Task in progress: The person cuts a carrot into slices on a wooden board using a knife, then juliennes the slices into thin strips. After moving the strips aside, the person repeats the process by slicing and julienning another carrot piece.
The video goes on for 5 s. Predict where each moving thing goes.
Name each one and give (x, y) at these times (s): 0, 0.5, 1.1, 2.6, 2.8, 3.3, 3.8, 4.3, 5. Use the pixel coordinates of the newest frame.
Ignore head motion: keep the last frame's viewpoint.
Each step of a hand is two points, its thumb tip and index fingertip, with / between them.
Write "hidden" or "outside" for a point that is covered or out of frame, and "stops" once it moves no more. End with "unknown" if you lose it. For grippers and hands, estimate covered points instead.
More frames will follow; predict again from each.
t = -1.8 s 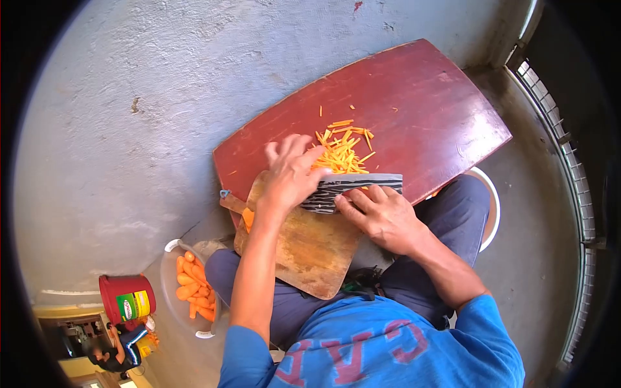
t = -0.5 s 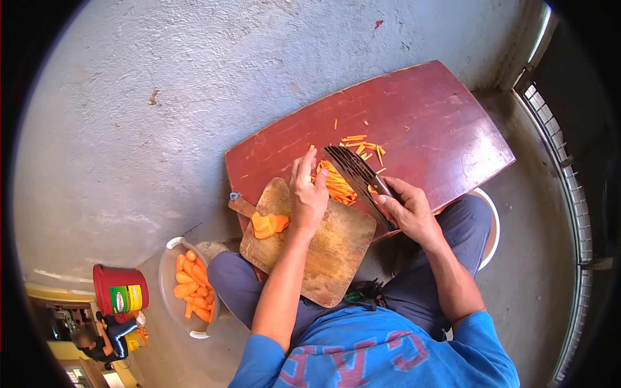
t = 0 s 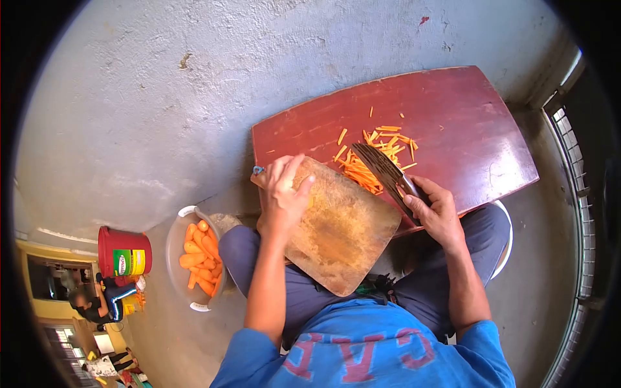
kitchen knife: (390, 175) (384, 181) (377, 188) (345, 241) (346, 248) (339, 253) (327, 240) (331, 248) (323, 237)
stack of carrot slices: (293, 203) (285, 203) (308, 225) (320, 236) stops
left hand: (309, 179)/(299, 156) (293, 213)/(285, 192) (325, 230)/(305, 208) (327, 249)/(318, 231) (329, 251)/(323, 234) (330, 249)/(323, 233) stops
right hand: (404, 198)/(403, 180) (398, 201)/(399, 184) (394, 215)/(396, 191) (361, 269)/(361, 241) (364, 281)/(363, 250) (358, 291)/(354, 256) (348, 278)/(343, 250) (348, 276)/(341, 252) (345, 273)/(338, 247)

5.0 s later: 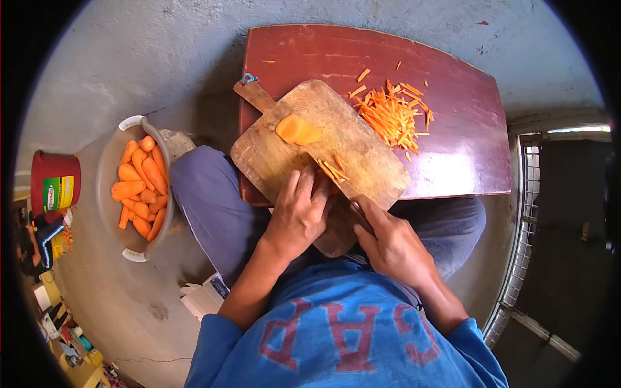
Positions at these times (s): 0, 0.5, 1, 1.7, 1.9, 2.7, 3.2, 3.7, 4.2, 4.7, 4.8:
kitchen knife: (337, 184) (347, 205) (335, 189) (344, 210) (329, 186) (339, 207) (337, 207) (329, 194) (327, 192) (344, 203) (346, 202)
left hand: (328, 196)/(326, 177) (329, 198)/(328, 177) (318, 202)/(326, 180) (323, 197)/(329, 179) (323, 199)/(327, 182) (313, 202)/(320, 186) (312, 200)/(319, 189) (310, 202)/(318, 189) (308, 206)/(316, 191) (320, 199)/(317, 176) (323, 199)/(319, 176)
right hand: (358, 234)/(356, 201) (362, 243)/(361, 208) (357, 239)/(355, 202) (361, 244)/(360, 208) (353, 236)/(352, 201) (356, 241)/(352, 209) (355, 240)/(353, 205) (350, 235)/(348, 200) (350, 232)/(345, 194) (362, 239)/(360, 205) (364, 240)/(363, 205)

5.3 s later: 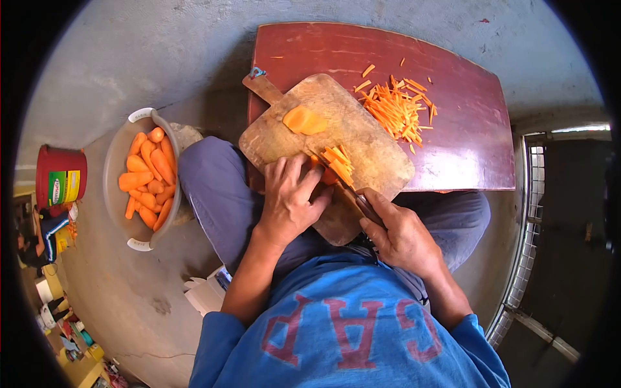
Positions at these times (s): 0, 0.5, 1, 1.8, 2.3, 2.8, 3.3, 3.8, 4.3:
kitchen knife: (347, 191) (358, 192) (353, 189) (347, 189) (344, 184) (349, 200) (345, 190) (347, 191) (355, 204)
left hand: (325, 189)/(323, 166) (326, 191)/(325, 166) (315, 173)/(313, 157) (324, 194)/(332, 178) (324, 190)/(333, 176) (320, 192)/(330, 176) stops
right hand: (363, 225)/(362, 189) (376, 231)/(375, 201) (370, 227)/(367, 194) (368, 234)/(368, 198) (363, 229)/(361, 198) (368, 236)/(368, 206) (364, 233)/(363, 203) (367, 232)/(365, 205) (370, 236)/(369, 211)

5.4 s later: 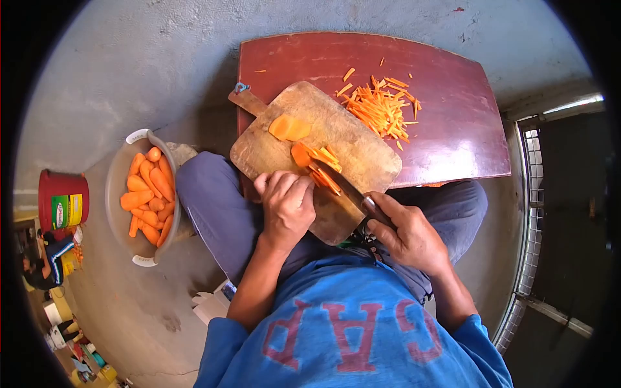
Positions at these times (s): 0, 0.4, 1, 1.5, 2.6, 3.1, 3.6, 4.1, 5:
kitchen knife: (349, 191) (340, 208) (363, 172) (361, 136) (343, 185) (325, 170) (325, 172) (328, 180) (328, 181)
stack of carrot slices: (305, 157) (304, 161) (304, 158) (308, 162) (312, 163) (314, 165) stops
left hand: (309, 184)/(310, 181) (298, 164)/(309, 144) (301, 164)/(299, 149) (310, 170)/(306, 156) (312, 180)/(320, 164) (308, 185)/(314, 169) (306, 183)/(315, 166) (305, 186)/(314, 166) (306, 187)/(311, 170)
right hand: (371, 227)/(366, 200) (373, 243)/(364, 213) (387, 212)/(383, 185) (381, 161)/(376, 141) (368, 230)/(366, 197) (351, 212)/(348, 187) (354, 214)/(348, 185) (353, 219)/(347, 189) (348, 219)/(346, 191)

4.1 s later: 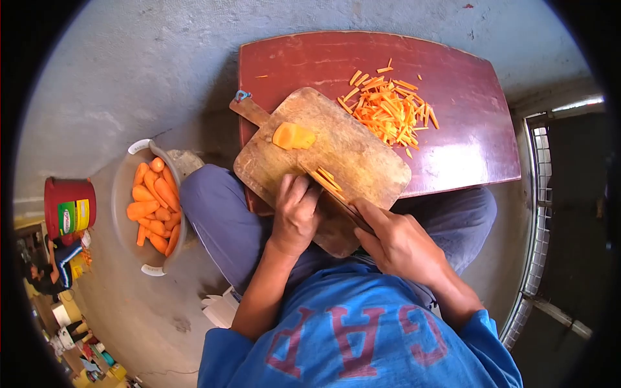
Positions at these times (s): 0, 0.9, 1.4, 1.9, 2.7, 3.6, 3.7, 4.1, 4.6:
kitchen knife: (335, 197) (335, 198) (334, 204) (347, 206) (406, 155) (408, 144) (408, 145) (404, 142) (382, 154)
stack of carrot slices: (323, 182) (324, 182) (322, 183) (319, 182) (382, 130) hidden hidden hidden hidden
stack of carrot slices: (293, 137) (293, 137) (293, 137) (293, 137) (293, 137) (293, 137) (293, 137) (293, 137) (309, 140)
left hand: (312, 200)/(321, 180) (313, 201)/(317, 184) (312, 202)/(317, 186) (299, 189)/(301, 189) (377, 128)/(371, 102) (364, 93)/(368, 80) (377, 108)/(380, 99) (355, 103)/(360, 90) (301, 148)/(298, 127)
right hand: (361, 237)/(355, 206) (356, 237)/(354, 208) (352, 237)/(350, 209) (367, 243)/(363, 215) (414, 188)/(408, 159) (416, 187)/(410, 157) (415, 187)/(409, 156) (413, 189)/(412, 155) (396, 192)/(394, 160)

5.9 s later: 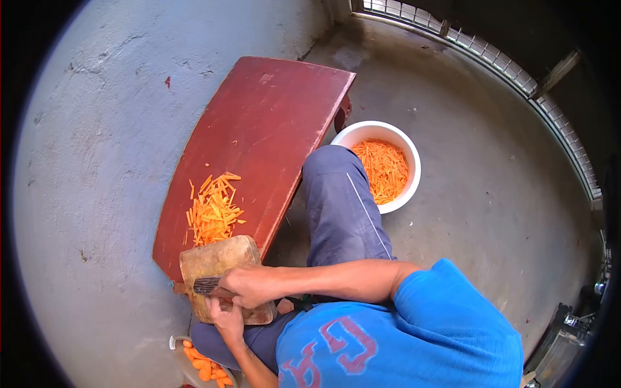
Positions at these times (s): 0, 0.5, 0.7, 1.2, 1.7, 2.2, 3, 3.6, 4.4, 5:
stack of carrot slices: hidden (223, 295) (221, 292) (201, 296) (192, 299) (192, 295) (204, 300) (199, 293) stops
left hand: (235, 297)/(222, 289) (235, 293)/(220, 285) (235, 294)/(220, 284) (227, 296)/(209, 286) (206, 293)/(199, 290) (209, 292)/(199, 286) (224, 298)/(216, 288) (223, 290)/(215, 281) stops
right hand: (241, 297)/(228, 294) (230, 296)/(215, 281) (226, 293)/(213, 277) (230, 290)/(213, 272) (227, 290)/(218, 272) (226, 292)/(215, 275) (238, 299)/(220, 281) (240, 300)/(224, 282) (239, 298)/(220, 283) (235, 297)/(220, 283)

